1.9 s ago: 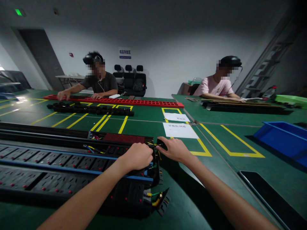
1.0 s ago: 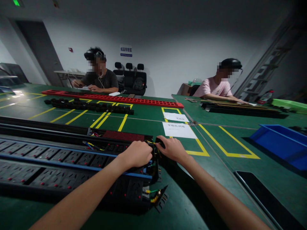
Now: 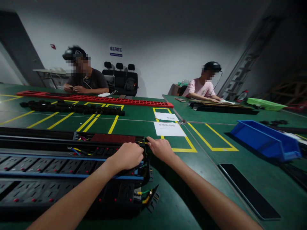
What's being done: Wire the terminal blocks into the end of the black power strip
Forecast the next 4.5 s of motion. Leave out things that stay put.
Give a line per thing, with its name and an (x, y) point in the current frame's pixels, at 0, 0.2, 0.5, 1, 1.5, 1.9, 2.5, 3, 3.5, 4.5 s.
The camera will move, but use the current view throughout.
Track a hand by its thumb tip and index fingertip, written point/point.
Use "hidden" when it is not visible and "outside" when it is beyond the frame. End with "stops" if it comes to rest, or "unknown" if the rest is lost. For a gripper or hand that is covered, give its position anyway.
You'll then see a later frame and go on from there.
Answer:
right hand: (149, 144)/(148, 140) (149, 144)/(148, 140) (149, 143)/(147, 138) (149, 144)/(147, 138) (148, 144)/(148, 143) stops

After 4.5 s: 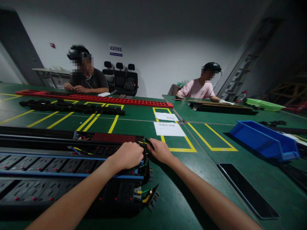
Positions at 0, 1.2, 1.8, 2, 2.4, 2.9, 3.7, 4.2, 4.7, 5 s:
black terminal block with yellow wires: hidden hidden hidden hidden hidden hidden (150, 150) (163, 151) (177, 143) (178, 146)
right hand: (148, 145)/(149, 145) (148, 145)/(149, 146) (148, 145)/(147, 145) (148, 145)/(147, 144) (148, 145)/(147, 142) (153, 136)/(152, 137) (151, 150)/(151, 151) (163, 153)/(158, 153) (172, 142)/(170, 140) (168, 143)/(168, 140)

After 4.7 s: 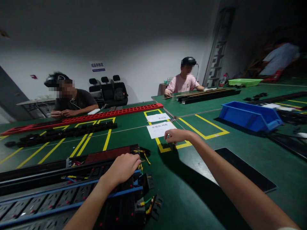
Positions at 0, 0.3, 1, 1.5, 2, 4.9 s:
black terminal block end plate: (145, 152) (145, 152) (152, 143) stops
left hand: (140, 160)/(136, 166) (140, 160)/(136, 166) (140, 160)/(137, 166) (140, 161)/(137, 166) (140, 160)/(137, 166) (130, 163)/(128, 166)
right hand: (167, 142)/(165, 141) (164, 145)/(164, 142) (153, 141)/(157, 143) (147, 150)/(154, 150) (148, 158)/(149, 159) unknown

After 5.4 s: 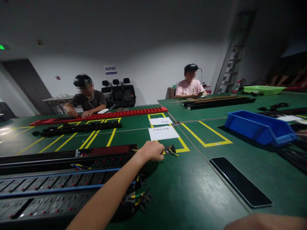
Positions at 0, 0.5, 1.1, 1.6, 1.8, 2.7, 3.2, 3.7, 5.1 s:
black terminal block end plate: (139, 180) (139, 180) (143, 177) (169, 165) (171, 162) stops
black terminal block end plate: (144, 201) (144, 201) (144, 201) (144, 201) (144, 201) (166, 185) (179, 160) hidden (181, 171)
left hand: (162, 156)/(161, 156) (143, 166)/(142, 167) (138, 176)/(138, 177) (134, 174)/(133, 176) (133, 175)/(133, 178) (148, 160)/(148, 162) (159, 159)/(159, 157) (144, 192)/(141, 196) (146, 182)/(144, 180)

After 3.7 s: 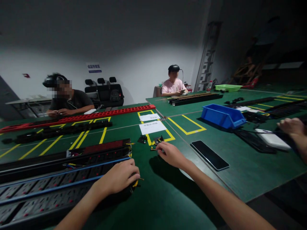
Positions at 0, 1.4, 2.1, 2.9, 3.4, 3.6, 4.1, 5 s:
left hand: (139, 175)/(137, 179) (140, 167)/(138, 167) (128, 168)/(127, 173) stops
right hand: (160, 151)/(157, 151) (148, 169)/(146, 170) stops

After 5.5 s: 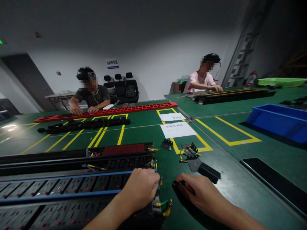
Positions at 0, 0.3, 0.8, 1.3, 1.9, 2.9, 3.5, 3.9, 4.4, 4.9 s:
right hand: (182, 185)/(178, 188) (182, 185)/(178, 187) (183, 185)/(177, 187) (184, 185)/(178, 186) (184, 185)/(178, 185) (184, 185)/(178, 185) (184, 185)/(177, 185) (184, 185)/(178, 186) (184, 185)/(178, 186) (190, 168)/(185, 162)

